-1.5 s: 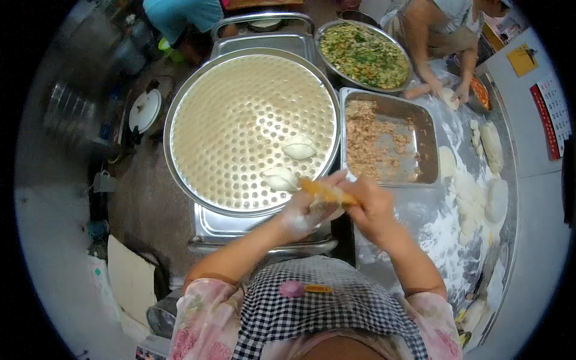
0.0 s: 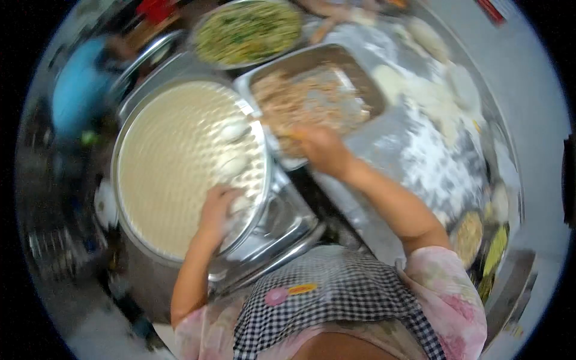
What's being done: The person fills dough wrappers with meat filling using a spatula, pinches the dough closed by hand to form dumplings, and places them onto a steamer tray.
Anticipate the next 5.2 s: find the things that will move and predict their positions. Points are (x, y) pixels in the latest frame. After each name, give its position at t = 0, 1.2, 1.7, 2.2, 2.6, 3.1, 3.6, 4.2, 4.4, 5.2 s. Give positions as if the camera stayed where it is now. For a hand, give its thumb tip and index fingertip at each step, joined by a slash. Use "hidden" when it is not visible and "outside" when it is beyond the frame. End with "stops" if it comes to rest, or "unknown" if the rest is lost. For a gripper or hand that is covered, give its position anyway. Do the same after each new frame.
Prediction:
wooden filling spatula: (284, 131) (447, 227) (439, 218) (436, 216) (434, 208) (439, 219) (438, 219) (427, 175) (405, 165) (291, 93)
small thick dough wrapper / dumpling: hidden (438, 107) (428, 107) (455, 148) (406, 189) hidden hidden (415, 200) (392, 206) (286, 178)
left hand: (242, 213)/(242, 190) (436, 100)/(436, 97) (429, 111)/(434, 106) (448, 156)/(453, 148) (405, 201)/(415, 182) (413, 217)/(416, 189) (411, 218)/(414, 196) (416, 187)/(411, 189) (391, 203)/(389, 187) (301, 175)/(302, 166)
right hand: (300, 144)/(289, 135) (447, 229)/(443, 227) (441, 227)/(438, 225) (439, 223)/(435, 225) (436, 219)/(433, 219) (438, 232)/(433, 227) (437, 232)/(432, 227) (423, 197)/(417, 193) (408, 192)/(401, 189) (305, 100)/(299, 99)

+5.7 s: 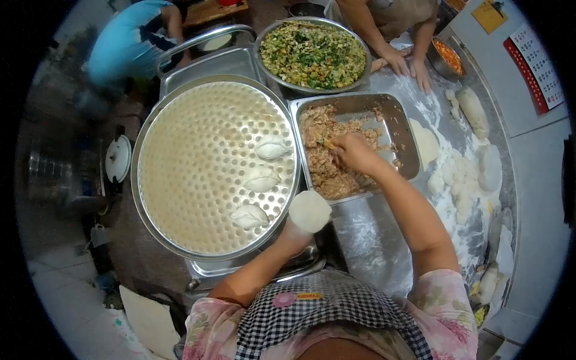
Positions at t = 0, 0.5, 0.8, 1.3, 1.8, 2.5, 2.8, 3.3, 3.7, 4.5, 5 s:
wooden filling spatula: (328, 144) (341, 151) (331, 156) (336, 162) (346, 161) (347, 165) (337, 172) (341, 163) (349, 156) (337, 161) (341, 158)
small thick dough wrapper / dumpling: (310, 211) (285, 179) (290, 182) (292, 182) (307, 160) (288, 171) (285, 185) (293, 167) (323, 152) (313, 157) (317, 154)
left hand: (321, 211)/(322, 200) (301, 184)/(300, 180) (306, 182)/(305, 177) (308, 183)/(301, 170) (324, 160)/(321, 151) (309, 183)/(292, 154) (303, 200)/(287, 170) (311, 182)/(295, 155) (343, 174)/(324, 133) (335, 181)/(327, 140) (324, 167)/(320, 136)
right hand: (337, 147)/(333, 148) (354, 163)/(343, 161) (356, 168)/(345, 156) (344, 170)/(339, 166) (360, 172)/(347, 161) (373, 178)/(356, 164) (355, 181)/(351, 177) (355, 171)/(343, 167) (378, 179)/(365, 159) (380, 176)/(356, 158) (375, 176)/(360, 158)

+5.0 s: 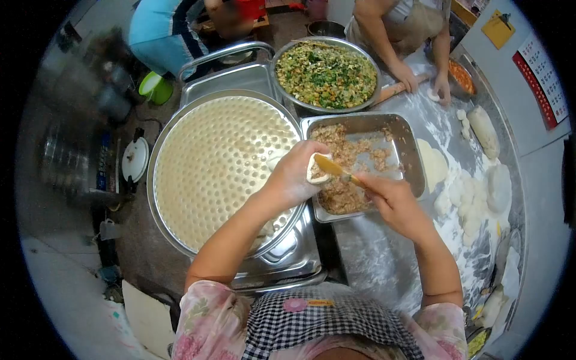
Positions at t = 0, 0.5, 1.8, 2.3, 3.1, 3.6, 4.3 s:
wooden filling spatula: (341, 174) (360, 163) (336, 201) (285, 221) (223, 183) (216, 193) (441, 320)
small thick dough wrapper / dumpling: (319, 168) (309, 164) (296, 226) (270, 249) (223, 196) (228, 203) (228, 203)
left hand: (326, 181)/(323, 152) (320, 175)/(313, 148) (300, 242)/(305, 194) (268, 250)/(272, 228) (222, 206)/(214, 187) (197, 190)/(196, 182) (437, 155)/(434, 143)
right hand: (372, 192)/(359, 174) (369, 195)/(355, 186) (315, 230)/(312, 211) (275, 249)/(274, 236) (232, 196)/(227, 186) (242, 199)/(238, 188) (429, 324)/(426, 321)

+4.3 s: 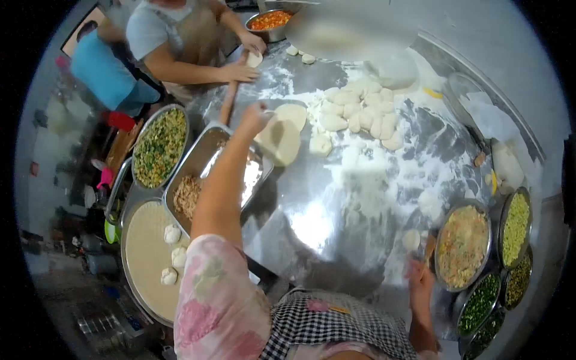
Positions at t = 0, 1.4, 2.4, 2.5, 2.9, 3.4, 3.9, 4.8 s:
wooden filling spatula: (428, 251) (176, 227) (182, 211) (180, 216) (156, 235) (149, 239) (149, 255) (167, 221)
round dough wrapper / dumpling: (269, 132) (200, 268) (188, 259) (189, 258) (172, 247) (156, 250) (162, 248) (163, 248)
left hand: (273, 114)/(265, 107) (215, 265)/(206, 250) (196, 253)/(195, 248) (194, 250)/(196, 251) (168, 235)/(171, 229) (162, 250)/(153, 232) (162, 251)/(159, 235) (163, 245)/(161, 234)
right hand: (412, 267)/(409, 264) (204, 235)/(201, 227) (195, 209)/(198, 210) (195, 213)/(198, 217) (183, 231)/(170, 227) (186, 235)/(165, 229) (175, 251)/(171, 247) (191, 222)/(186, 218)

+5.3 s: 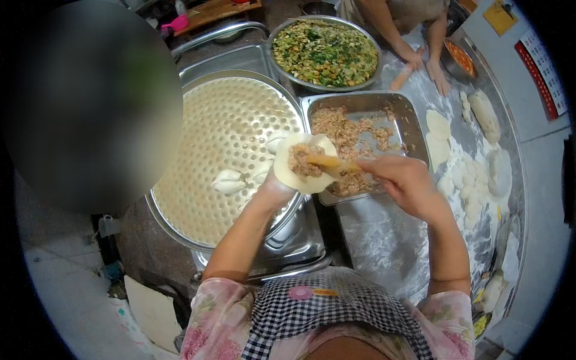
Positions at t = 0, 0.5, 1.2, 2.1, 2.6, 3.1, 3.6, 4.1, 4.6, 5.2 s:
wooden filling spatula: (337, 163) (364, 162) (329, 175) (340, 164) stops
round dough wrapper / dumpling: (306, 163) (300, 164) (311, 161) (345, 178) (339, 182) (339, 189) (328, 205) (279, 232) (233, 149) (241, 151)
left hand: (311, 155)/(315, 138) (311, 168)/(310, 143) (329, 175)/(315, 140) (351, 192)/(347, 156) (339, 175)/(340, 165) (343, 186)/(345, 176) (325, 200)/(331, 192) (270, 215)/(280, 215) (222, 149)/(222, 135) (230, 163)/(234, 153)
right hand: (380, 181)/(361, 160) (387, 183)/(376, 168) (365, 197)/(354, 178) (355, 192)/(359, 172) (357, 187)/(361, 181) (351, 187)/(355, 181) (335, 206)/(335, 184) (274, 216)/(270, 209) (239, 150)/(239, 139) (252, 151)/(247, 134)

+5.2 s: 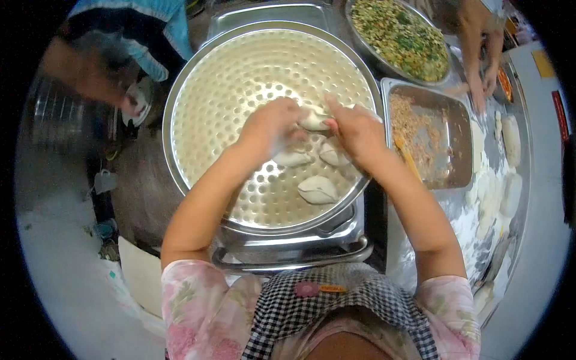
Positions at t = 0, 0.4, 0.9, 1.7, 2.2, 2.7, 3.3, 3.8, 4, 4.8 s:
wooden filling spatula: (408, 159) (408, 159) (408, 159) (408, 159) (408, 159) (408, 157) (420, 181) (406, 174) (413, 174) (426, 172)
large round dough wrapper: (479, 155) (479, 155) (479, 155) (450, 157) (505, 237) (407, 201) (392, 204) (386, 201) (386, 199) (385, 171)
left hand: (303, 132)/(308, 121) (301, 166)/(300, 159) (468, 244)/(470, 217) (446, 141)/(444, 130) (492, 208)/(487, 196) (395, 187)/(395, 182) (393, 210)/(405, 192) (379, 207)/(385, 185) (380, 194)/(382, 189) (380, 167)/(388, 149)
right hand: (334, 123)/(331, 102) (395, 199)/(400, 178) (444, 272)/(449, 260) (456, 273)/(458, 266) (492, 229)/(489, 216) (416, 174)/(420, 166) (429, 189)/(425, 181) (421, 181)/(409, 167) (428, 183)/(414, 172) (444, 196)/(438, 178)

